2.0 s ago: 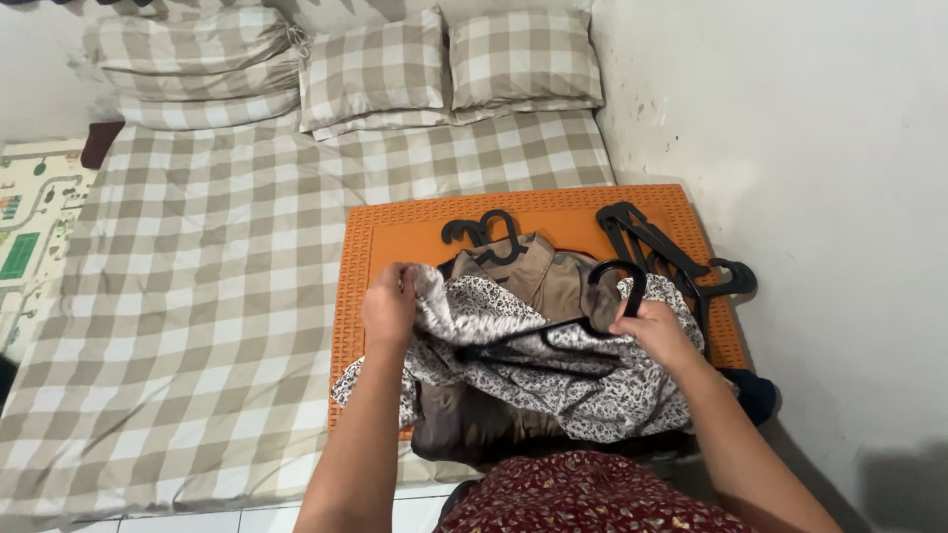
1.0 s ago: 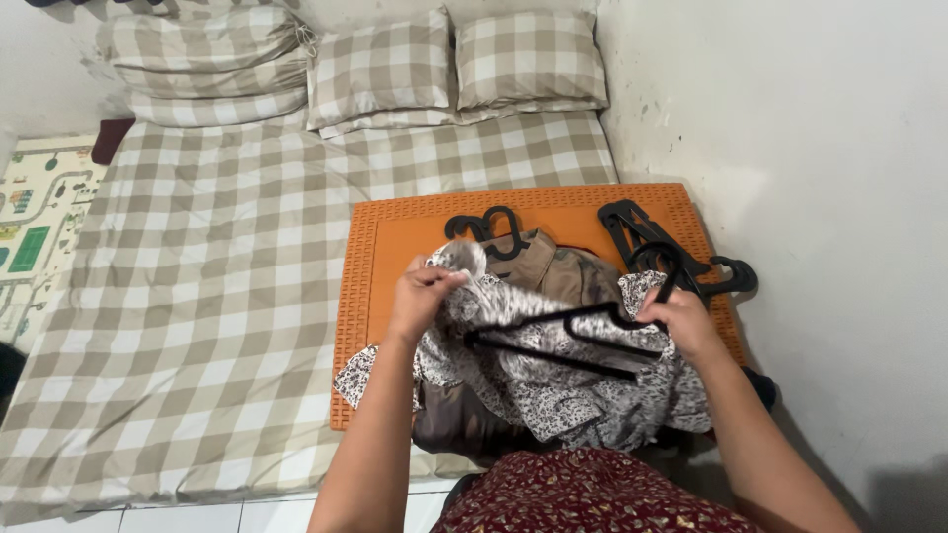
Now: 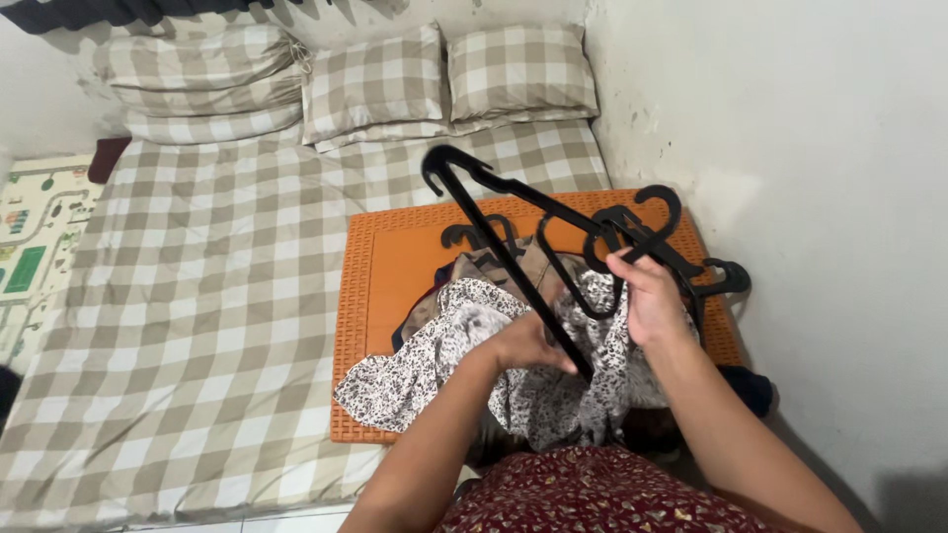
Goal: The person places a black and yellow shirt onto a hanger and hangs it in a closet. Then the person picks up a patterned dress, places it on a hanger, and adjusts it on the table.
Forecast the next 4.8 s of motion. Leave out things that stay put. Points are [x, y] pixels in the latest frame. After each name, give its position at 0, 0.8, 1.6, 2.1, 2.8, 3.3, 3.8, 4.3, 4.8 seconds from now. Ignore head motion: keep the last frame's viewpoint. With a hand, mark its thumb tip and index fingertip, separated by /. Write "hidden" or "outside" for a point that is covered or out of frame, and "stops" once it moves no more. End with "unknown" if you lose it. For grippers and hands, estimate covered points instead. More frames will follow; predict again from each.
black and white patterned dress: [496, 363] [500, 340] [516, 338] [525, 335] [521, 357] [528, 346] [551, 353] [552, 341] [566, 350]
black plastic hanger: [575, 249] [676, 228] [690, 279] [687, 264] [694, 277] stops
left hand: [575, 376]/[559, 280] [455, 274]/[444, 279] [482, 264]/[502, 243] [499, 297]/[497, 281] [515, 300]/[515, 282] [521, 324]/[522, 279] [522, 299]/[529, 277] [496, 308]/[509, 280] [535, 334]/[526, 309]
right hand: [618, 256]/[616, 259] [707, 238]/[697, 245] [708, 266]/[706, 267] [697, 256]/[699, 261] [639, 286]/[657, 263] [579, 290]/[557, 273] [561, 325]/[561, 271] [593, 279]/[590, 285] [584, 305]/[576, 296]

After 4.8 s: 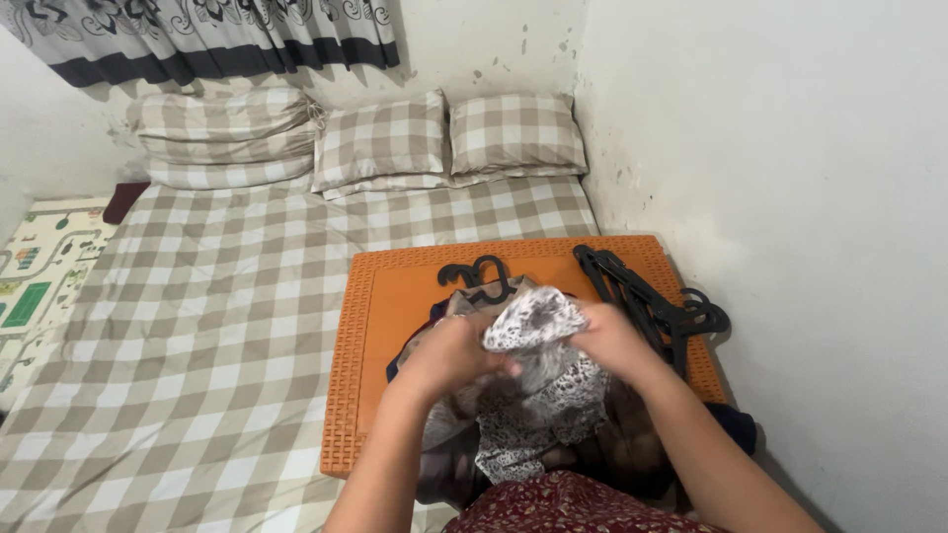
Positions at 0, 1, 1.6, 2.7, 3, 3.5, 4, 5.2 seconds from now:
black and white patterned dress: [533, 378] [536, 371] [542, 370] [530, 373] [520, 377] [511, 374] stops
left hand: [502, 361]/[495, 337] [511, 370]/[507, 344] [491, 350]/[487, 340] [492, 340]/[486, 323] [502, 337]/[496, 323] [428, 341]/[422, 322] [505, 327]/[511, 305] [498, 310]/[506, 294]
right hand: [551, 335]/[544, 326] [554, 316]/[540, 306] [551, 312]/[540, 302] [544, 331]/[537, 319] [535, 353]/[536, 331] [571, 326]/[567, 314] [552, 321]/[553, 306] [543, 337]/[544, 319]

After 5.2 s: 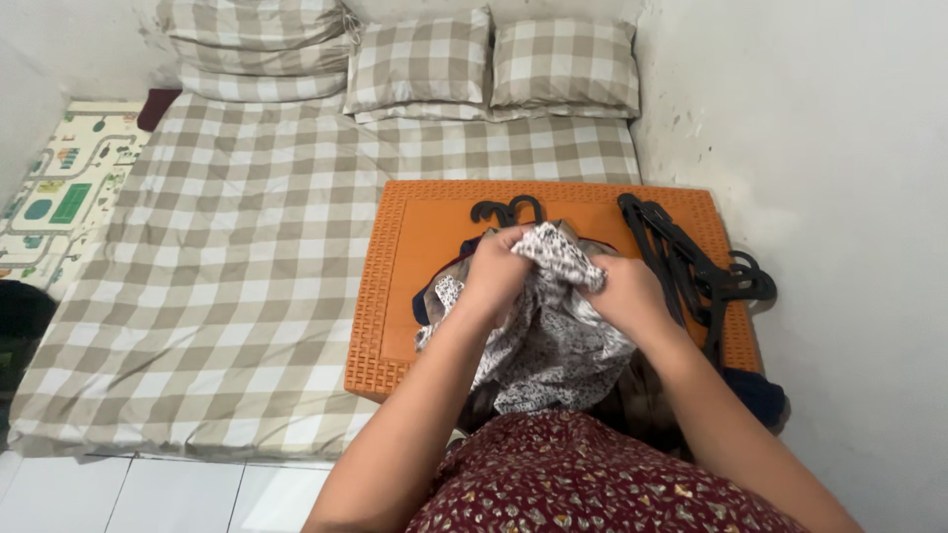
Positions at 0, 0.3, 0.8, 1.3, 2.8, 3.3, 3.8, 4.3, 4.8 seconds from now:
black and white patterned dress: [545, 323] [541, 327] [540, 330] [539, 332] [548, 320] [539, 342] [527, 306] [538, 334] [526, 324]
left hand: [542, 254]/[552, 239] [515, 277]/[523, 261] [548, 278]/[550, 265] [537, 285]/[543, 273] [547, 281]/[556, 250] [558, 285]/[544, 240] [410, 211]/[411, 201] [532, 284]/[516, 234] [455, 247]/[471, 227]
right hand: [583, 289]/[586, 270] [587, 275]/[585, 259] [566, 293]/[575, 280] [567, 306]/[577, 287] [586, 277]/[578, 246] [575, 280]/[569, 277] [607, 278]/[616, 254] [582, 272]/[577, 259] [588, 333]/[596, 314]

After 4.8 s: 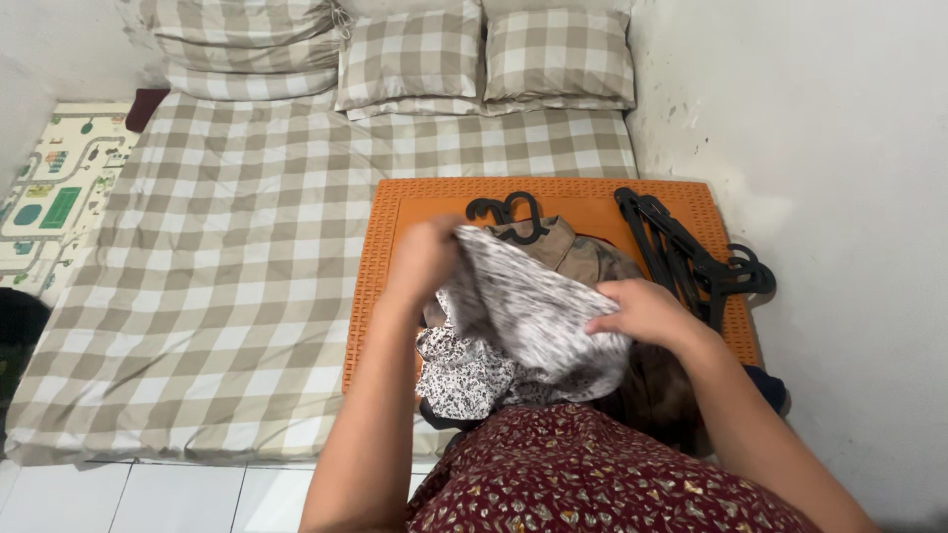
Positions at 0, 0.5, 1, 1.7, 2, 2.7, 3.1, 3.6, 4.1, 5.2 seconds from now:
black and white patterned dress: [521, 323] [534, 340] [544, 319] [555, 309] [543, 308] [537, 318] [540, 327] [545, 329] [541, 330] [536, 336]
left hand: [447, 247]/[464, 227] [560, 324]/[558, 268] [547, 290]/[523, 277] [546, 275]/[527, 232] [547, 253]/[550, 232] [530, 276]/[539, 255] [546, 277]/[546, 258] [543, 300]/[539, 274] [546, 275]/[547, 266] [537, 299]/[525, 278]
right hand: [584, 330]/[591, 310] [579, 286]/[569, 276] [622, 261]/[612, 245] [650, 232]/[633, 213] [599, 276]/[600, 248] [594, 293]/[589, 276] [573, 305]/[579, 279] [593, 289]/[583, 267] [574, 302]/[577, 287] [586, 296]/[583, 273]

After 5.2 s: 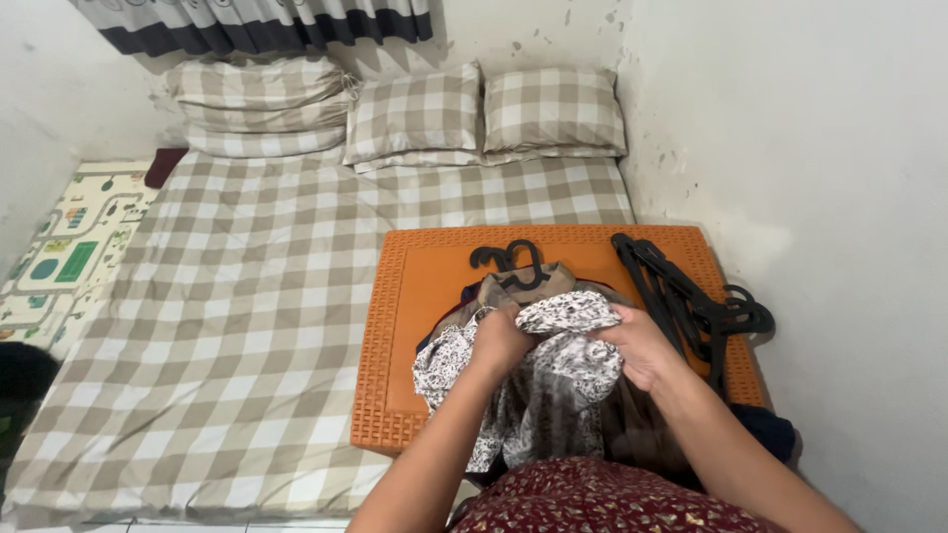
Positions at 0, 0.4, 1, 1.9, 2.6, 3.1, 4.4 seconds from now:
black and white patterned dress: [541, 373] [538, 370] [541, 374] [532, 362] [538, 365] [524, 379] [542, 345]
left hand: [540, 336]/[528, 316] [533, 331]/[540, 309] [538, 329]/[546, 321] [531, 308]/[541, 312] [500, 355]/[480, 342] [569, 331]/[563, 308] [514, 264]/[527, 230]
right hand: [588, 332]/[584, 310] [578, 342]/[583, 322] [580, 344]/[580, 324] [584, 317]/[576, 301] [655, 279]/[642, 284] [609, 301]/[605, 289] [587, 310]/[601, 271]

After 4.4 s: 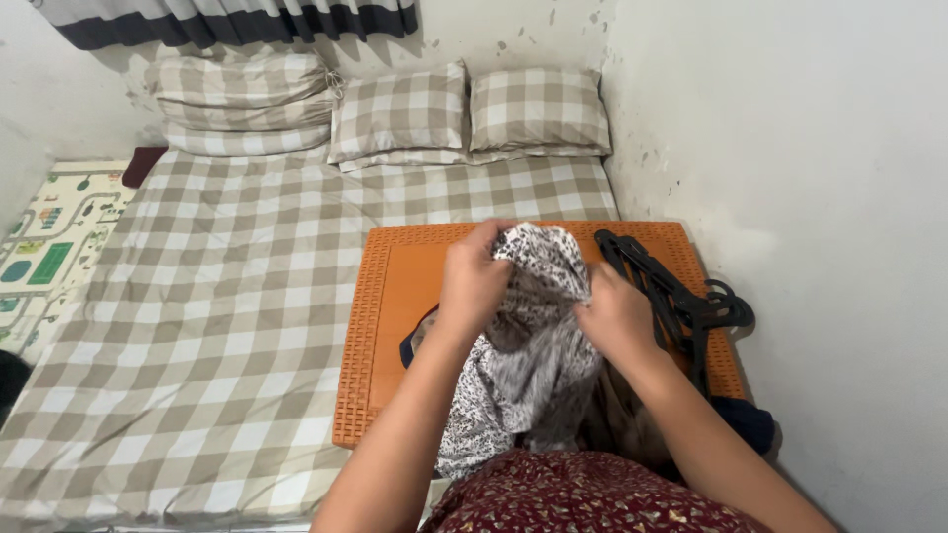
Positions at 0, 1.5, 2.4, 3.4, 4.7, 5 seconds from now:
black and white patterned dress: [526, 341] [557, 353] [554, 345] [553, 355] stops
left hand: [497, 260]/[509, 226] [560, 326]/[560, 294] [499, 311]/[510, 298] [535, 310]/[545, 294] [544, 336]/[537, 302] [524, 316]/[527, 308]
right hand: [570, 305]/[583, 266] [596, 266]/[584, 260] [602, 294]/[606, 291] [576, 348]/[594, 326] [573, 335]/[572, 322] [567, 344]/[577, 327]

